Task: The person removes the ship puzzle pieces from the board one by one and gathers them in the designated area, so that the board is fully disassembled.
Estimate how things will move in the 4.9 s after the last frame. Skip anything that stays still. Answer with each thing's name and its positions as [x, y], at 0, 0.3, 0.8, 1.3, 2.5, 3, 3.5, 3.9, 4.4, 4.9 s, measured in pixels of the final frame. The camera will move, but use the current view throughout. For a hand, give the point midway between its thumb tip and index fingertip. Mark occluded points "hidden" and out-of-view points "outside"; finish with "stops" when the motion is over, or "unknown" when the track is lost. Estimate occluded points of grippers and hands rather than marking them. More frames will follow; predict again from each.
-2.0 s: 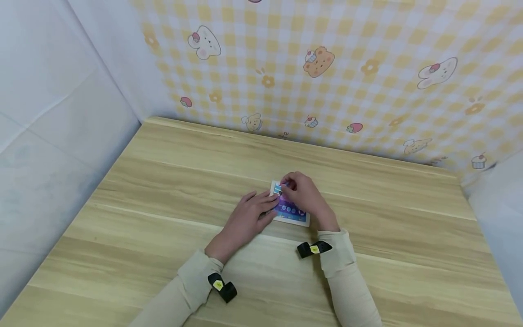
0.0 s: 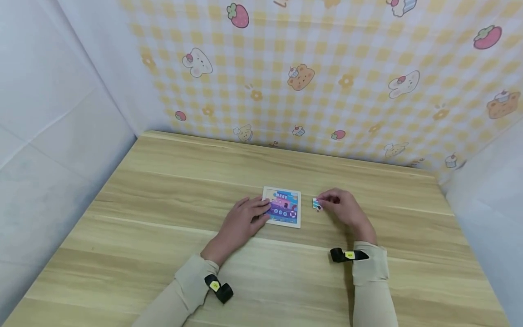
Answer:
blue puzzle piece with ship cabin windows: [282, 195] [282, 195] [282, 195] [282, 195] [281, 194] [280, 193] [281, 193] [281, 193] [283, 191] [330, 194]
left hand: [267, 213] [268, 213] [268, 213] [275, 219] stops
right hand: [318, 202] [317, 201] [322, 197] [306, 191] [271, 197] [273, 195] [274, 193] [277, 194] [280, 190] [330, 193]

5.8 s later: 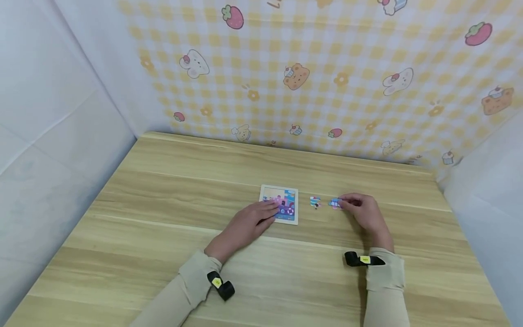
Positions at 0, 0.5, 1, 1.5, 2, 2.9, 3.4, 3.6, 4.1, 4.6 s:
light blue sky corner puzzle piece: [290, 195] [290, 195] [290, 195] [290, 195] [290, 195] [291, 195] [291, 193] [292, 191] [346, 192] [362, 208]
right hand: [339, 201] [338, 201] [338, 202] [345, 188] [289, 195] [283, 199] [286, 194] [287, 192] [347, 187] [364, 203]

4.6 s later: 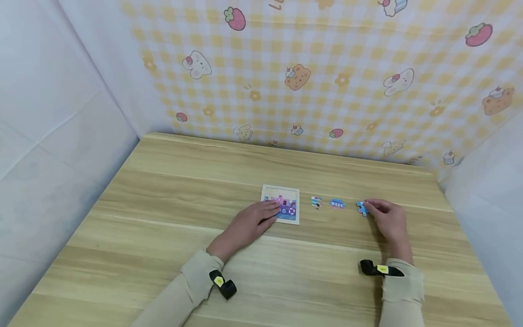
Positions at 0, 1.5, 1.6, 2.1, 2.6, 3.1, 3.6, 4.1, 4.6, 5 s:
right hand: [365, 202] [363, 203] [363, 203] [367, 200] [368, 200] [359, 197] [275, 196] [262, 200] stops

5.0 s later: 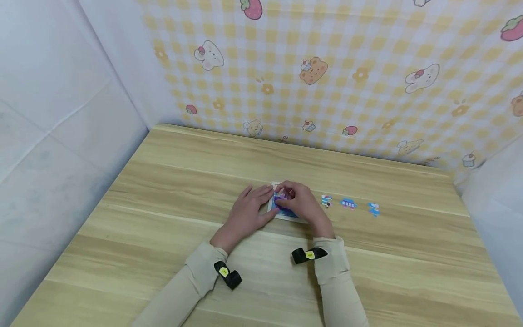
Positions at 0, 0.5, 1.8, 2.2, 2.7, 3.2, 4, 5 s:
purple ship bow puzzle piece: [280, 196] [288, 193] [329, 217] stops
right hand: [273, 197] [287, 189] [330, 216] [329, 216] [333, 213] [323, 205] [285, 200] [288, 199]

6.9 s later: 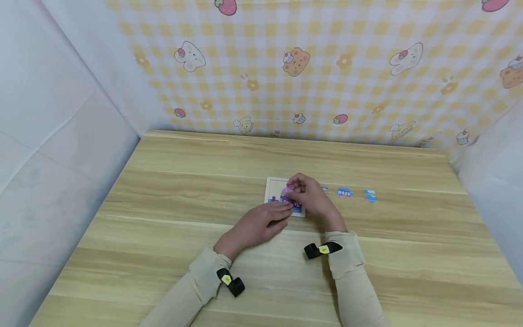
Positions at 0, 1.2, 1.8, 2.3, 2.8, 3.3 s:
pink and purple ship center puzzle piece: [288, 193] [354, 208] [350, 210] stops
right hand: [283, 190] [353, 205] [350, 207] [350, 208] [351, 206] [342, 193]

